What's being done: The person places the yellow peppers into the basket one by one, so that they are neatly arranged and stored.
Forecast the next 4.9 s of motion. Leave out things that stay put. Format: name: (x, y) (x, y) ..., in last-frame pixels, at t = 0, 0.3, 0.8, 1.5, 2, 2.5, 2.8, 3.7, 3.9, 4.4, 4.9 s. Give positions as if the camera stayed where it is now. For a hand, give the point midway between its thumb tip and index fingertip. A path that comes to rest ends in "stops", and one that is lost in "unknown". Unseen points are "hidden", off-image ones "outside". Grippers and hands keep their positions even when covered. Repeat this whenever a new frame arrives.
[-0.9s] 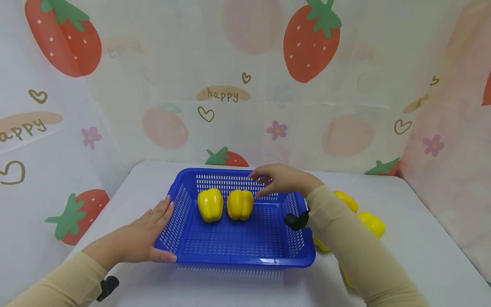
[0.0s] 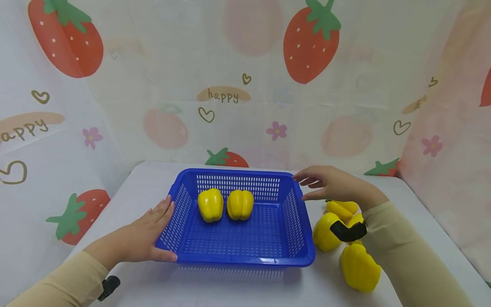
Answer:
right hand: (291, 186) (306, 187) (328, 197) (352, 231) (355, 245) (350, 247) (346, 242) (350, 250) (347, 250) (346, 251) (349, 247)

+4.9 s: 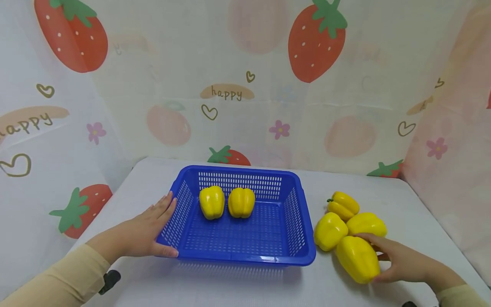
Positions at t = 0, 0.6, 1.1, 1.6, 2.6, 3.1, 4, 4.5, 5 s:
yellow bell pepper: (357, 259) (361, 247) (361, 226) (346, 208) (305, 186) (286, 184) (265, 188) (266, 194) (262, 197)
right hand: (350, 248) (354, 238) (352, 218) (339, 203) (300, 183) (280, 181) (263, 186) (263, 190) (259, 193)

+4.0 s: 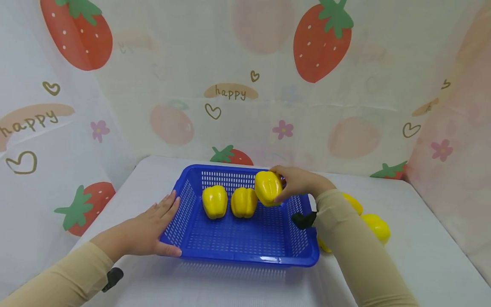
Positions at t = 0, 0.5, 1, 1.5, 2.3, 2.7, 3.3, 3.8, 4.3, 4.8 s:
yellow bell pepper: (269, 188) (269, 194) (265, 198) (264, 202) (264, 205) stops
right hand: (266, 186) (266, 190) (262, 193) (261, 197) (260, 199) (261, 197) (265, 191) (273, 181) (292, 175) (321, 178)

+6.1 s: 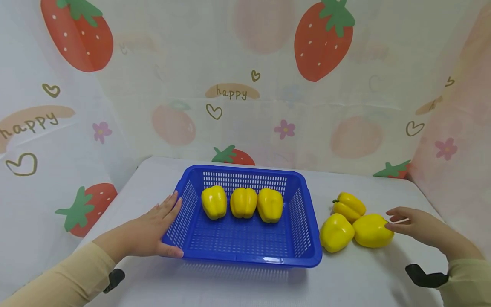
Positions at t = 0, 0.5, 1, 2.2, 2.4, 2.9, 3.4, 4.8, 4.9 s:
yellow bell pepper: (373, 231) (373, 231) (374, 231) (373, 234) (372, 234) (372, 233) (374, 234) (383, 214) (383, 212)
right hand: (371, 215) (369, 224) (368, 221) (364, 224) (363, 225) (362, 225) (364, 226) (372, 206) (371, 205)

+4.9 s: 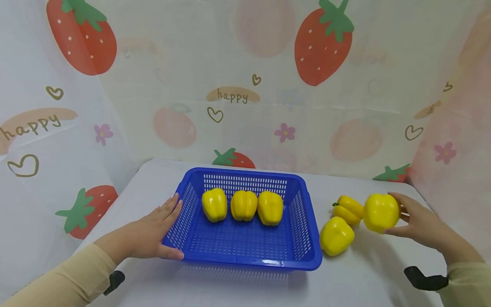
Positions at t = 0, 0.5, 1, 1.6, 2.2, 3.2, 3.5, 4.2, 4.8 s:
yellow bell pepper: (381, 212) (366, 203) (340, 195) (303, 191) (273, 197) (235, 208) (227, 212) (221, 220) (221, 228)
right hand: (371, 208) (357, 198) (331, 191) (297, 187) (270, 192) (235, 202) (227, 205) (221, 213) (220, 220)

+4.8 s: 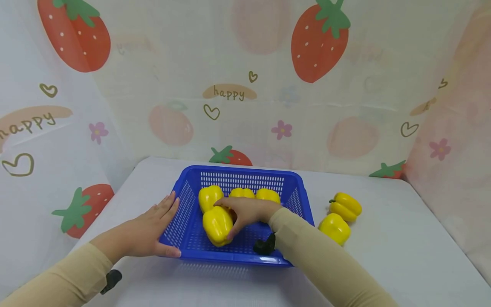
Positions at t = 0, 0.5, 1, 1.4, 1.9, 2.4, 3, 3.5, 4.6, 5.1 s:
yellow bell pepper: (218, 226) (218, 231) (220, 233) (219, 234) (213, 234) stops
right hand: (217, 218) (217, 222) (217, 225) (219, 224) (216, 222) (215, 220) (220, 210) (236, 200) (303, 189) (321, 205)

